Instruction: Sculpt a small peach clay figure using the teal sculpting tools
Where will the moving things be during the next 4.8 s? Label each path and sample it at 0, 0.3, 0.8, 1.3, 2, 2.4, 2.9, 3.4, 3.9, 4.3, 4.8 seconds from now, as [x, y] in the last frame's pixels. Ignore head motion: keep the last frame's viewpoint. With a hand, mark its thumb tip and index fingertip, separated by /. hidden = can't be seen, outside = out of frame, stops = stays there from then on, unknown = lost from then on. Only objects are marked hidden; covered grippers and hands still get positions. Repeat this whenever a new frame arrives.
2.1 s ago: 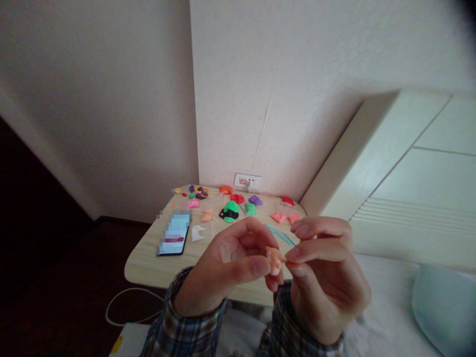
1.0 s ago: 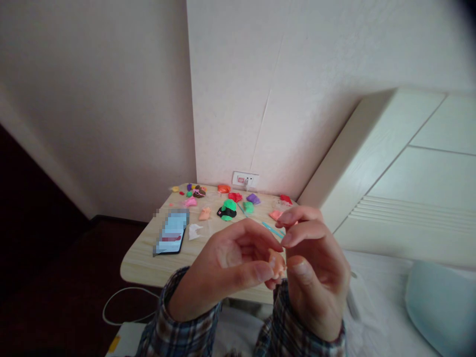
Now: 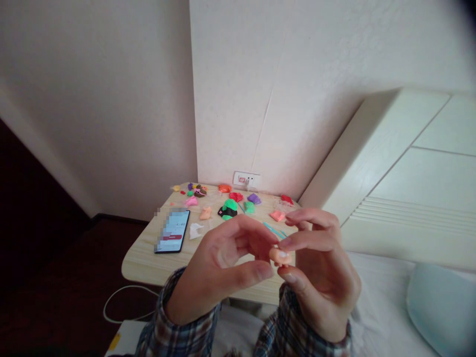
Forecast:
peach clay figure: [281, 256] [282, 258] [281, 258] [276, 265] [273, 272] [266, 266] [269, 267] [267, 269] [269, 268] [274, 261] [274, 260]
left hand: [276, 270]/[277, 245] [276, 262]/[274, 252] [272, 269]/[273, 244] [277, 267]/[274, 233] [272, 271]/[276, 237] [264, 271]/[278, 234] [267, 278]/[280, 230] [262, 268]/[278, 227] [262, 270]/[277, 228] [271, 266]/[272, 225] [272, 259]/[269, 224]
right hand: [282, 261]/[279, 253] [276, 263]/[277, 251] [274, 256]/[278, 255] [263, 267]/[268, 253] [265, 268]/[266, 268] [261, 264]/[261, 255] [268, 266]/[265, 259] [265, 268]/[264, 262] [268, 264]/[267, 262] [272, 258]/[272, 260] [277, 262]/[275, 258]

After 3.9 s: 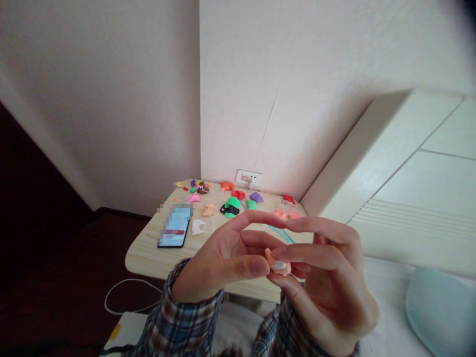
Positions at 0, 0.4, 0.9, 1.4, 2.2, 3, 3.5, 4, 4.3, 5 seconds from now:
peach clay figure: [277, 264] [282, 257] [282, 256] [279, 261] [276, 257] [227, 203] [231, 203] [241, 208] [251, 214] [249, 215]
small white clay piece: hidden hidden hidden hidden hidden [263, 237] [264, 230] [265, 217] [259, 220] [259, 223]
left hand: [272, 265]/[286, 225] [280, 261]/[281, 222] [281, 255]/[277, 221] [278, 258]/[278, 222] [272, 254]/[282, 221] [225, 203]/[227, 196] [229, 202]/[228, 196] [240, 206]/[238, 199] [250, 213]/[245, 200] [245, 210]/[243, 199]
right hand: [276, 260]/[276, 258] [279, 255]/[280, 256] [284, 259]/[284, 255] [279, 254]/[279, 255] [279, 255]/[277, 252] [266, 227]/[266, 230] [259, 224]/[259, 227] [265, 219]/[266, 218] [261, 220]/[262, 220] [264, 223]/[263, 226]

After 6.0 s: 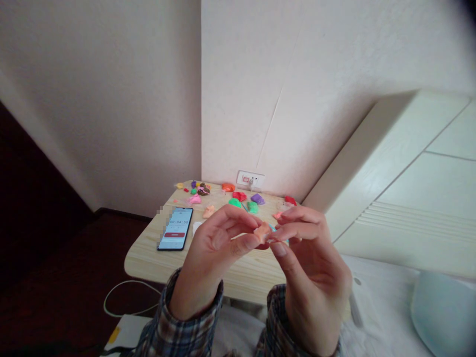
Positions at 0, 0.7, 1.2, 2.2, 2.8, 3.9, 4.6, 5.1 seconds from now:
peach clay figure: [263, 233] [266, 237] [270, 242] [272, 241] [273, 244] [274, 244] [280, 247] [269, 236]
left hand: [264, 233]/[256, 231] [268, 243]/[262, 233] [274, 243]/[267, 238] [273, 243]/[268, 239] [276, 245]/[269, 241] [274, 242]/[274, 239] [274, 247]/[280, 245] [266, 232]/[270, 231]
right hand: [270, 237]/[270, 241] [269, 243]/[271, 241] [276, 246]/[284, 236] [272, 243]/[278, 237] [281, 244]/[291, 230] [294, 243]/[291, 233] [275, 251]/[279, 239] [268, 249]/[276, 227]

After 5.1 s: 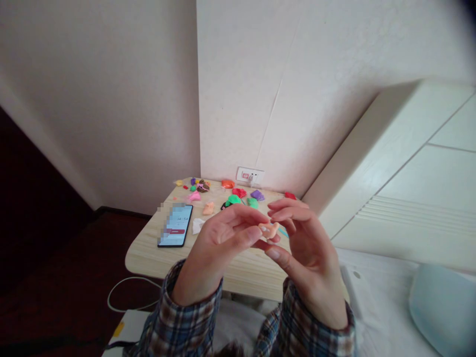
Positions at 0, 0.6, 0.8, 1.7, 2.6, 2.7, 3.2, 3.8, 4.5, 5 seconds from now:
peach clay figure: [269, 230] [270, 227] [269, 226] [248, 215] [260, 234] [257, 230] [258, 230] [267, 242] [268, 246] [269, 248]
teal spoon-tipped sculpting tool: hidden [292, 235] [292, 235] [292, 235] [292, 221] [293, 214] [299, 229] [295, 240] [297, 247] [298, 248]
left hand: [266, 227]/[269, 225] [266, 222]/[270, 221] [266, 222]/[270, 222] [252, 222]/[249, 215] [265, 243]/[262, 232] [263, 238]/[259, 230] [262, 235]/[261, 228] [271, 244]/[277, 240] [272, 248]/[275, 246] [276, 253]/[280, 247]
right hand: [267, 244]/[275, 222] [268, 226]/[268, 227] [267, 222]/[265, 220] [255, 229]/[258, 225] [297, 224]/[295, 228] [300, 218]/[297, 219] [304, 231]/[302, 229] [303, 240]/[297, 241] [310, 252]/[305, 251] [308, 250]/[304, 251]

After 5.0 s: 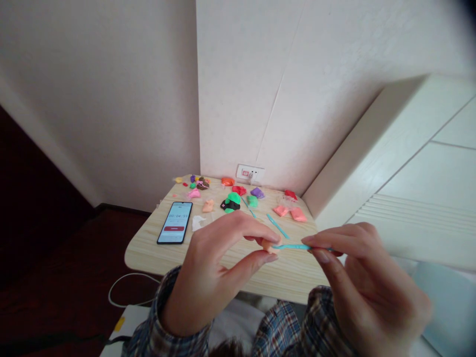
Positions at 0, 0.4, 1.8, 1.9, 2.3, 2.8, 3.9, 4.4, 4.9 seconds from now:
peach clay figure: [269, 246] [270, 247] [260, 229] [260, 229] [263, 230] [264, 230] [267, 236] [270, 240] [267, 236]
left hand: [276, 251]/[280, 246] [273, 247]/[278, 248] [267, 230]/[262, 231] [264, 229]/[263, 230] [267, 231]/[269, 232] [266, 230]/[269, 229] [275, 239]/[272, 234] [279, 244]/[276, 241] [273, 232]/[270, 236]
right hand: [309, 248]/[305, 250] [316, 247]/[312, 248] [304, 239]/[297, 242] [303, 238]/[295, 242] [303, 245]/[296, 245] [304, 244]/[297, 247] [309, 246]/[299, 248] [311, 240]/[300, 247] [300, 240]/[292, 244]

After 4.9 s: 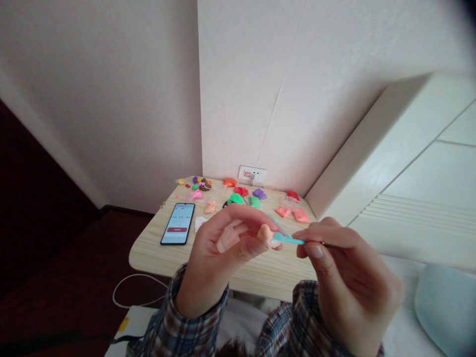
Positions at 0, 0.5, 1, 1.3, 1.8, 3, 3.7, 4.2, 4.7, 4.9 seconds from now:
peach clay figure: [267, 236] [270, 237] [268, 234] [265, 234] [268, 234] [269, 237] [263, 232] [262, 227] [259, 224] [257, 224]
teal spoon-tipped sculpting tool: [298, 242] [307, 245] [300, 243] [300, 241] [300, 240] [299, 236] [289, 234] [286, 233] [287, 233] [283, 232]
left hand: [273, 233]/[271, 236] [270, 239]/[276, 239] [272, 244]/[280, 226] [274, 238]/[275, 223] [270, 235]/[274, 223] [270, 242]/[275, 228] [269, 229]/[271, 225] [269, 224]/[269, 223] [263, 222]/[264, 217] [261, 222]/[262, 217]
right hand: [301, 241]/[293, 245] [312, 240]/[298, 249] [305, 240]/[292, 247] [304, 237]/[296, 239] [306, 238]/[297, 240] [301, 237]/[299, 239] [292, 235]/[287, 240] [288, 236]/[284, 244] [289, 238]/[285, 243] [283, 239]/[282, 244]

